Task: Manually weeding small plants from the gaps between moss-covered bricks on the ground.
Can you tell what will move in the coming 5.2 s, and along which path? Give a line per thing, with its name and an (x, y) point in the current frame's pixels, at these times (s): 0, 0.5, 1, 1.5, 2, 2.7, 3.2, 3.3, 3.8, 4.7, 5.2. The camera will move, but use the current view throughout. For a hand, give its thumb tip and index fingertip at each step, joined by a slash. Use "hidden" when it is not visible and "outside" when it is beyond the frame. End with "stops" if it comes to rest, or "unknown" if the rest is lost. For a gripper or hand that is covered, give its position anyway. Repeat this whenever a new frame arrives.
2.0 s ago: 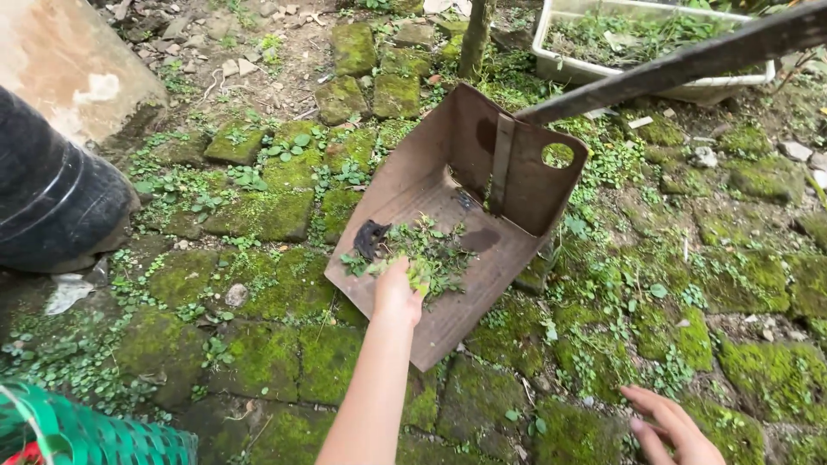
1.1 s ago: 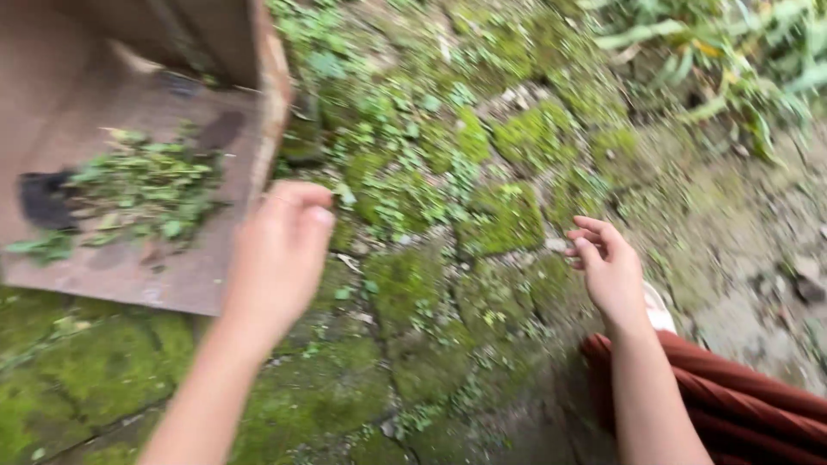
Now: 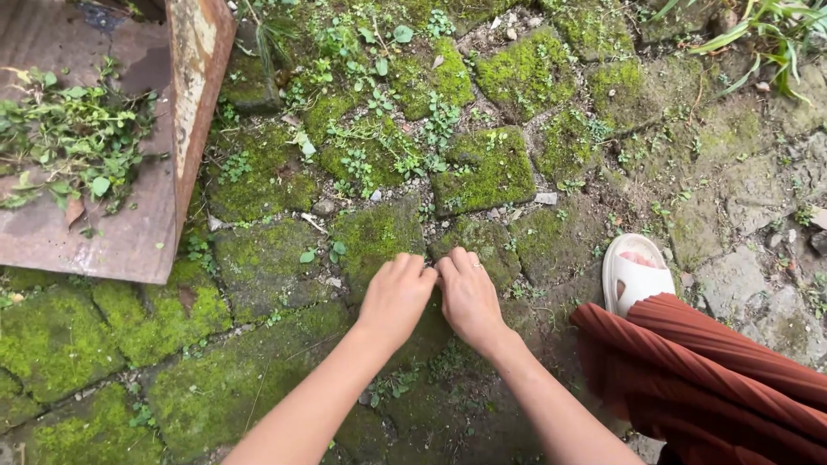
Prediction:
small bunch of thin-stemmed weeds: hidden hidden hidden (368, 133) (368, 133) (374, 127) (384, 132) (385, 130) (322, 181) hidden hidden
left hand: (421, 288)/(426, 274) (427, 273)/(430, 260) (392, 227)/(385, 230) (354, 229)/(347, 237) (366, 239)/(360, 247) (348, 177)/(342, 173) (358, 188)/(365, 181) (360, 186)/(367, 179) (331, 186)/(339, 181) outside (208, 105)/(227, 96)
right hand: (441, 280)/(442, 273) (451, 266)/(453, 262) (415, 188)/(409, 162) (418, 147)/(425, 151) (384, 133)/(385, 115) (386, 131)/(394, 120) (407, 137)/(413, 135) (407, 139)/(415, 137) (351, 209)/(334, 164) (357, 244)/(340, 209) (467, 171)/(462, 162)

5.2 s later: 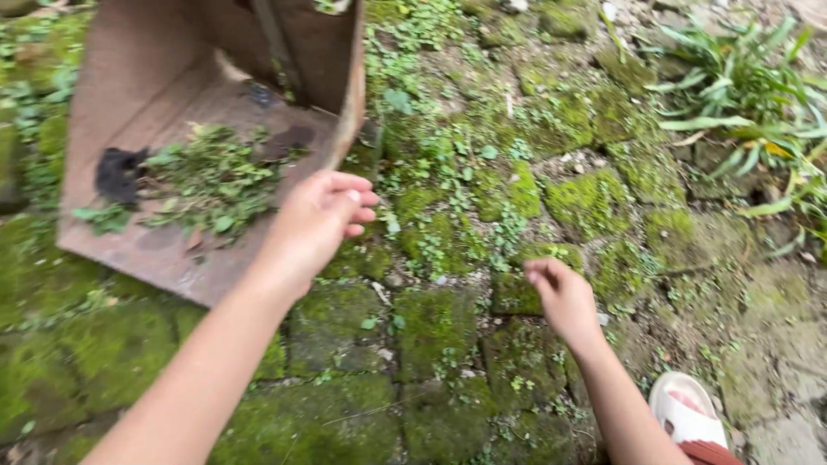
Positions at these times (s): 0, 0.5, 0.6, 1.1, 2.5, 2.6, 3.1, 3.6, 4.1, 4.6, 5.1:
small green leafy weed sprig: hidden (512, 227) (512, 227) (515, 218) (505, 213) (501, 219) (449, 215) (443, 244) (422, 253) (394, 257) (388, 264)
left hand: (353, 195)/(366, 190) (486, 256)/(489, 250) (489, 253)/(492, 247) (507, 233)/(502, 219) (499, 205)/(494, 203) (492, 208)/(487, 208) (440, 225)/(433, 226) (433, 252)/(424, 253) (414, 262)/(404, 263) (385, 267)/(376, 269) (380, 275)/(372, 279)
right hand: (529, 276)/(524, 267) (539, 236)/(548, 236) (547, 235)/(549, 235) (580, 231)/(580, 235) (517, 219)/(532, 217) (516, 215)/(527, 214) (537, 217)/(543, 217) (506, 262)/(515, 254) (501, 263)/(510, 264) (513, 267)/(521, 274) (460, 386)/(472, 376)

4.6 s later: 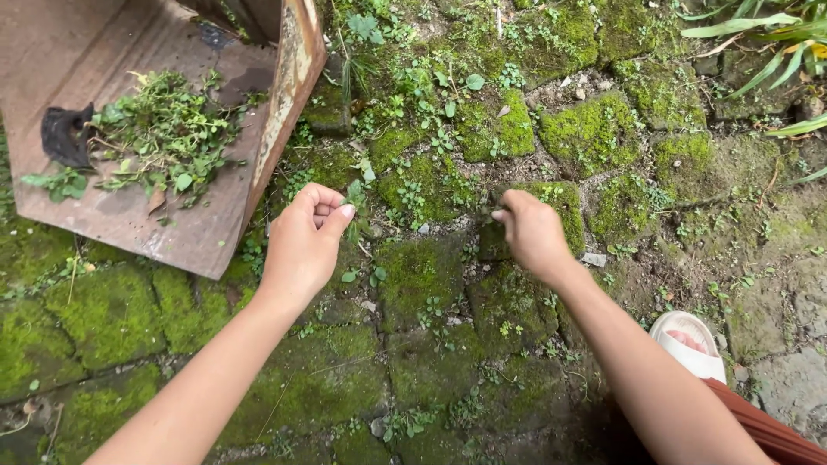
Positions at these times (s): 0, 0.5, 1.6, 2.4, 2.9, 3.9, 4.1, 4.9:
small green leafy weed sprig: (357, 199) (350, 207) (303, 224) (129, 86) hidden hidden hidden hidden
left hand: (347, 210)/(339, 212) (342, 219)/(335, 223) (299, 236)/(293, 238) (119, 83)/(117, 102) (103, 218)/(127, 207) (179, 369)/(198, 357) (187, 370)/(204, 355) (334, 410)/(335, 397)
right hand: (500, 207)/(509, 215) (438, 332)/(452, 321) (366, 296)/(374, 291) (323, 137)/(320, 121) (446, 282)/(440, 274) (422, 289)/(425, 292) (369, 299)/(372, 304) (440, 295)/(433, 287)

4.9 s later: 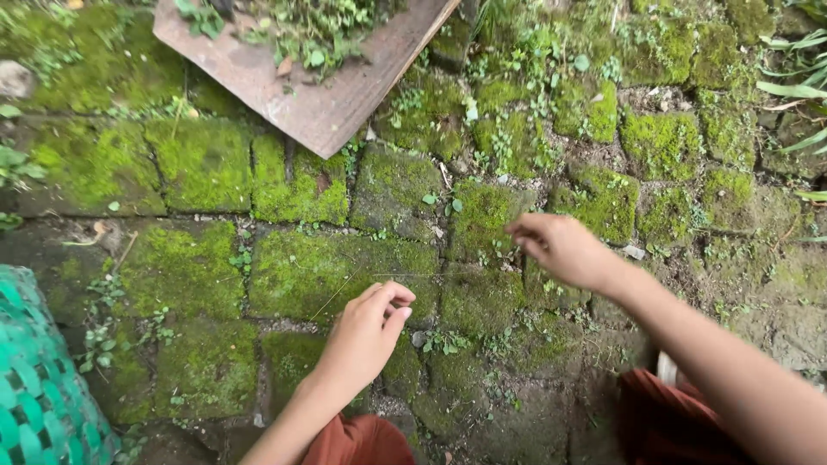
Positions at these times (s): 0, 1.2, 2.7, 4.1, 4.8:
left hand: (405, 311)/(406, 302) outside/(414, 464) (396, 368)/(387, 368) (413, 367)/(397, 366) (401, 366)/(388, 350)
right hand: (518, 241)/(508, 235) (527, 251)/(509, 252) (435, 358)/(431, 360) (420, 349)/(413, 349) (485, 287)/(485, 285)

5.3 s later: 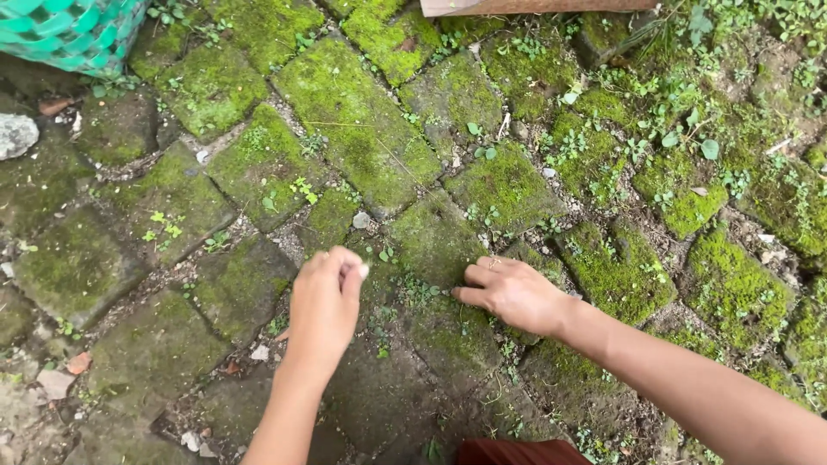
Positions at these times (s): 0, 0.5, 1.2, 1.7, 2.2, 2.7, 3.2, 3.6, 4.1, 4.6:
rusty brown dustpan with long handle: (540, 6) (540, 6) (540, 6) (540, 6) (540, 6) outside outside outside (593, 26) (571, 21)
small wispy weed tuft: (423, 292) (436, 286) (488, 232) (459, 259) (480, 103) hidden hidden hidden hidden hidden
left hand: (363, 265)/(357, 269) (415, 294)/(399, 288) (406, 295)/(405, 279) unknown
right hand: (490, 297)/(457, 288) (466, 280)/(466, 279) (500, 225)/(505, 226) (486, 258)/(474, 259) (495, 96)/(493, 112) outside/(538, 2) (567, 3)/(558, 35) (611, 78)/(601, 100) (636, 137)/(629, 146) (612, 182)/(633, 151)

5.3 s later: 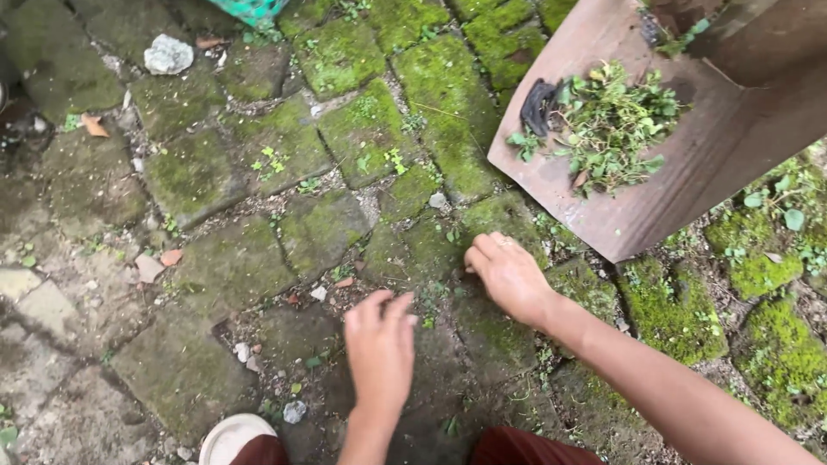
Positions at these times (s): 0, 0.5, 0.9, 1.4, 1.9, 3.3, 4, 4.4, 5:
small yellow-green weed sprig: (395, 160) (395, 160) (395, 160) (395, 160) (395, 160) (415, 168) (590, 118) (798, 58) hidden
left hand: (409, 319)/(406, 297) (416, 303)/(421, 297) (412, 285)/(410, 286) (439, 292)/(444, 283) (403, 211)/(396, 187) (405, 166)/(407, 164) (404, 152)/(398, 146) (561, 61)/(564, 6) (120, 301)/(125, 276)
right hand: (480, 273)/(474, 267) (487, 263)/(491, 261) (447, 299)/(444, 286) (477, 284)/(473, 277) (649, 175)/(670, 132) (623, 196)/(616, 174) (620, 198)/(613, 176) (626, 206)/(618, 182) (414, 274)/(398, 251)

